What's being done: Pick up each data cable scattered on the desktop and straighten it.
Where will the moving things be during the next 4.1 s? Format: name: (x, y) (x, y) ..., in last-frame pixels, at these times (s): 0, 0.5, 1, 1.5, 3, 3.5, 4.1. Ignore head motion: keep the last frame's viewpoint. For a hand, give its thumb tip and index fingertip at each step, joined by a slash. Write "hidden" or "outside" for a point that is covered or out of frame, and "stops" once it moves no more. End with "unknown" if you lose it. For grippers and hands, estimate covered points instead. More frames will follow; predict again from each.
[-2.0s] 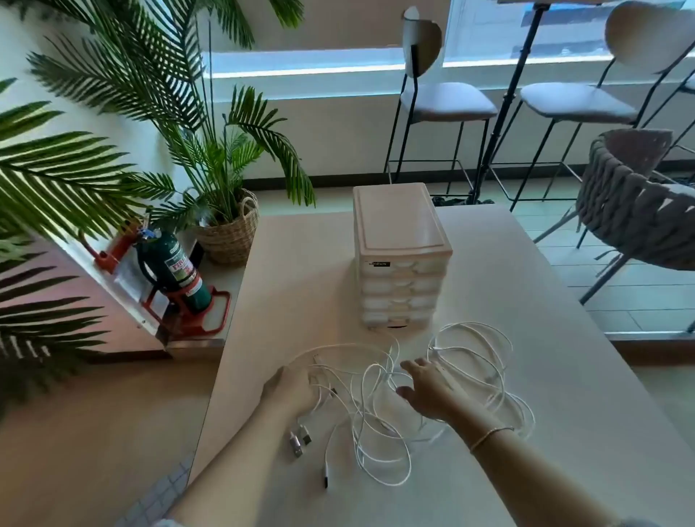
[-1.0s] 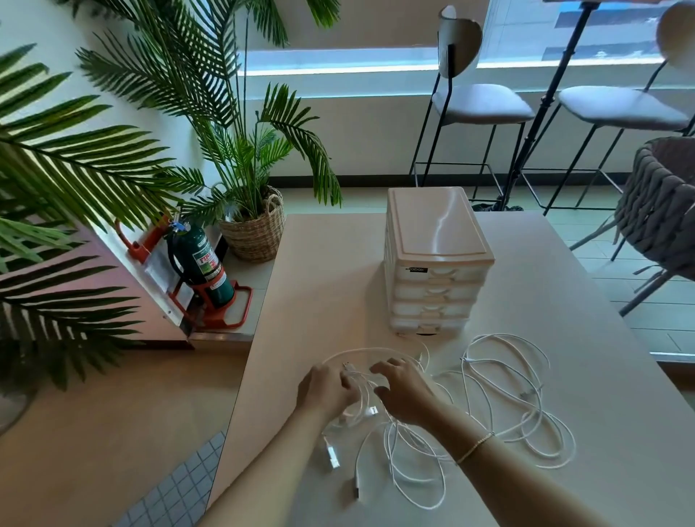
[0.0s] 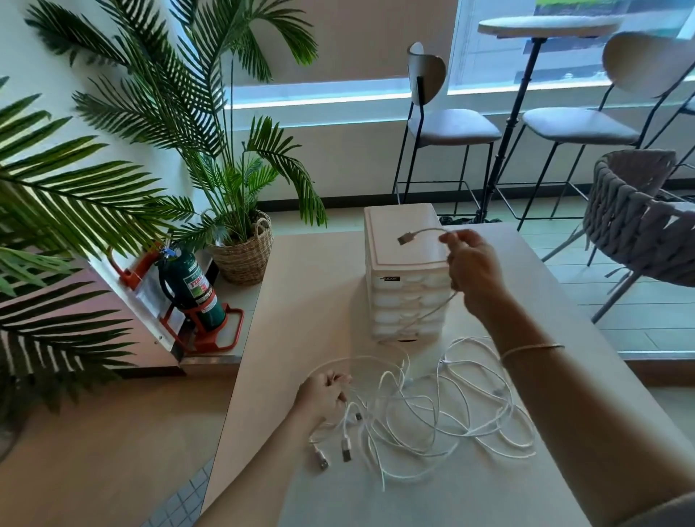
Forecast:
bunch of white data cables: (429, 407) (425, 410) (430, 407) (435, 404) (442, 404) (418, 401) (403, 409)
left hand: (347, 381)/(352, 386) (371, 335)/(378, 340) (366, 338)/(373, 350) (356, 328)/(365, 336) (401, 374)/(406, 373) (414, 463)/(413, 461) (334, 369)/(329, 377)
right hand: (450, 235)/(438, 239) (397, 301)/(392, 291) (424, 275)/(436, 289) (478, 253)/(481, 254) (534, 251)/(523, 261) (468, 321)/(450, 327) (405, 372)/(391, 357)

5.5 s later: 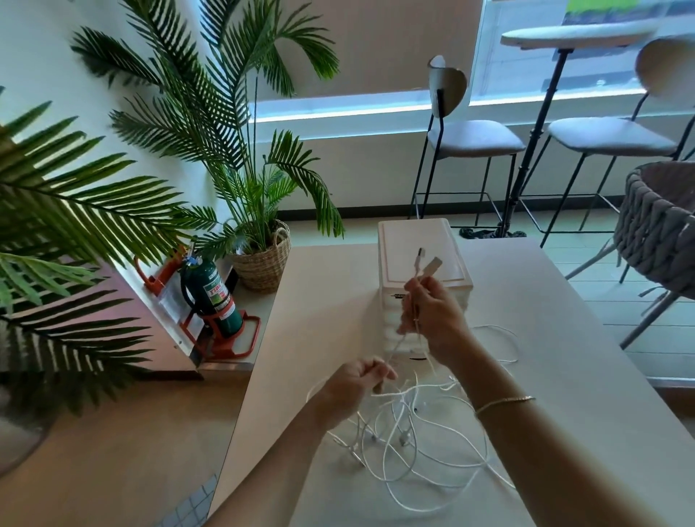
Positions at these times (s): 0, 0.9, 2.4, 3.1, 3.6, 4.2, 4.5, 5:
bunch of white data cables: (413, 422) (414, 433) (441, 435) (434, 438) (415, 432) (414, 441) (437, 433) (438, 438)
left hand: (386, 367)/(394, 380) (386, 349)/(394, 354) (327, 416)/(334, 412) (333, 404)/(332, 405) (372, 351)/(368, 350) (389, 381)/(390, 383) (348, 430)/(353, 436) (343, 379)/(347, 392)
right hand: (410, 281)/(404, 288) (383, 343)/(398, 358) (509, 365)/(511, 368) (448, 329)/(452, 335) (392, 339)/(387, 344) (398, 320)/(391, 330) (462, 276)/(456, 282) (436, 300)/(440, 306)

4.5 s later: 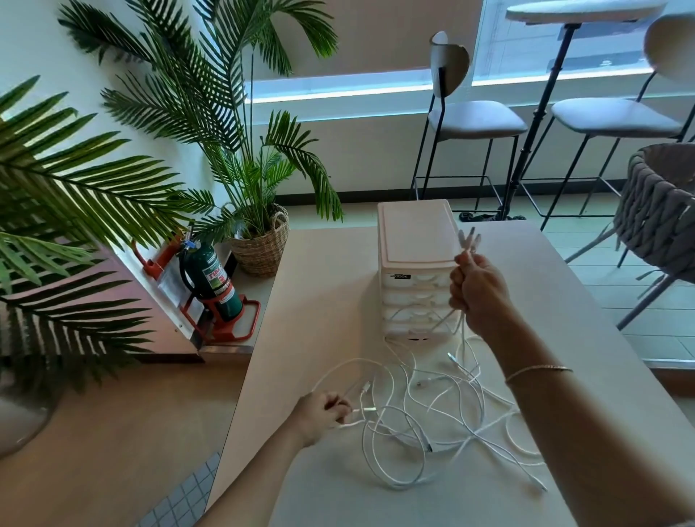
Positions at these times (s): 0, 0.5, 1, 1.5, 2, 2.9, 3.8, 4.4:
left hand: (348, 407)/(353, 412) (343, 357)/(347, 369) (372, 365)/(373, 367) (299, 425)/(306, 436) (403, 365)/(390, 328) (406, 323)/(413, 328) (372, 336)/(374, 347) (401, 389)/(398, 383)
right hand: (462, 254)/(455, 261) (435, 279)/(439, 284) (381, 335)/(398, 345) (459, 262)/(464, 284) (422, 275)/(436, 295) (402, 313)/(421, 334) (480, 276)/(483, 285) (401, 374)/(433, 380)

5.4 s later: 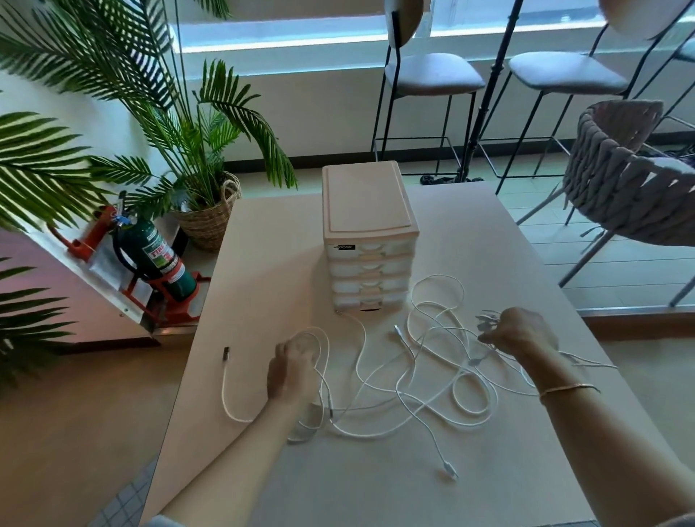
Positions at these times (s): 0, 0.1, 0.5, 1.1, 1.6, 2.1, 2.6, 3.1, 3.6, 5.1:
bunch of white data cables: (429, 369) (432, 369) (440, 367) (437, 371) (423, 369) (448, 356) (437, 364) (412, 371) (397, 372) (400, 355)
left hand: (307, 360)/(312, 354) (344, 374)/(357, 371) (410, 457)/(409, 443) (394, 323)/(388, 323) (389, 294)/(388, 295) (467, 263)/(460, 268) (397, 333)/(396, 327) (323, 404)/(331, 397) (335, 325)/(341, 331) (352, 358)/(355, 360)
right hand: (481, 336)/(498, 331) (476, 333)/(491, 333) (451, 325)/(471, 343) (447, 300)/(453, 316) (485, 257)/(481, 276) (466, 222)/(467, 245) (431, 285)/(451, 297) (375, 315)/(389, 330) (370, 300)/(366, 315) (408, 221)/(400, 229)

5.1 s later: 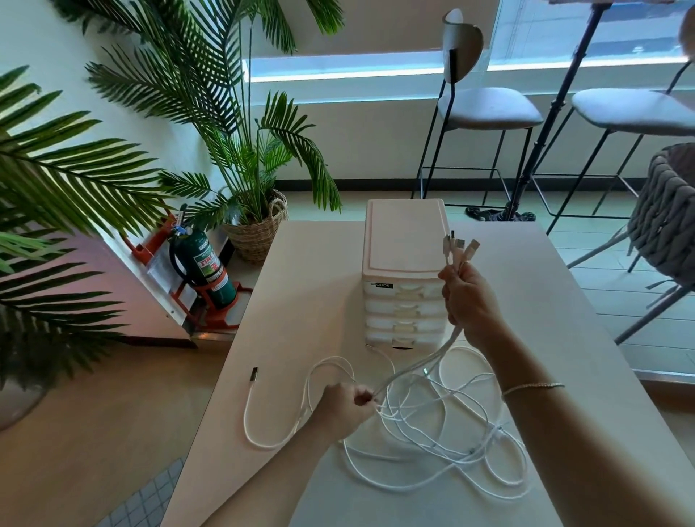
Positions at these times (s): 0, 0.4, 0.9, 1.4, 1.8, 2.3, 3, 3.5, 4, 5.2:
bunch of white data cables: (429, 407) (436, 413) (422, 417) (443, 414) (429, 415) (439, 415) (425, 423) (421, 425) (404, 424) (383, 415)
left hand: (377, 401)/(380, 403) (364, 352)/(367, 370) (384, 329)/(385, 348) (346, 365)/(355, 383) (378, 326)/(383, 351) (340, 353)/(342, 372) (395, 386)/(391, 398) (373, 414)/(368, 417) (238, 414)/(232, 404) (347, 311)/(361, 324)
right hand: (450, 266)/(440, 276) (435, 268)/(430, 279) (384, 320)/(389, 331) (449, 275)/(447, 262) (375, 330)/(402, 343) (436, 282)/(440, 298) (368, 330)/(379, 342) (367, 322)/(377, 351) (352, 340)/(348, 359) (338, 320)/(334, 332)

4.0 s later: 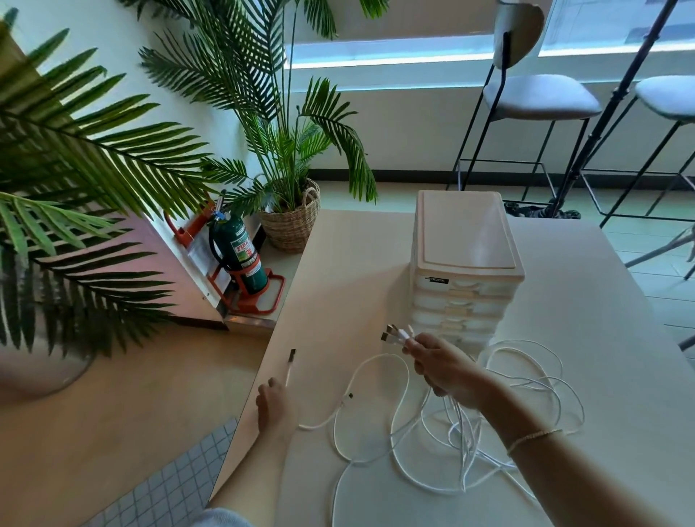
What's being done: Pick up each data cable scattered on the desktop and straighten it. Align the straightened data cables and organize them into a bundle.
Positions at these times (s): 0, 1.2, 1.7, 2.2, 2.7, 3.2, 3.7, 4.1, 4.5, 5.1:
bunch of white data cables: (456, 424) (443, 415) (450, 396) (507, 340) (511, 298) (481, 309) (461, 294) (475, 291) (491, 325) (468, 244)
left hand: (282, 399)/(276, 388) (405, 305)/(418, 319) (340, 279)/(355, 299) (270, 273)/(287, 293) (245, 321)/(259, 333) (277, 297)/(285, 317) (264, 344)/(266, 348) (264, 328)/(267, 355) (458, 240)/(460, 286) (374, 149)/(351, 197)
right hand: (406, 335)/(403, 354) (396, 313)/(393, 325) (433, 362)/(435, 361) (566, 342)/(579, 341) (561, 262)/(561, 258) (479, 288)/(491, 307) (445, 265)/(460, 298) (446, 265)/(468, 297) (437, 269)/(454, 295) (543, 316)/(557, 310)

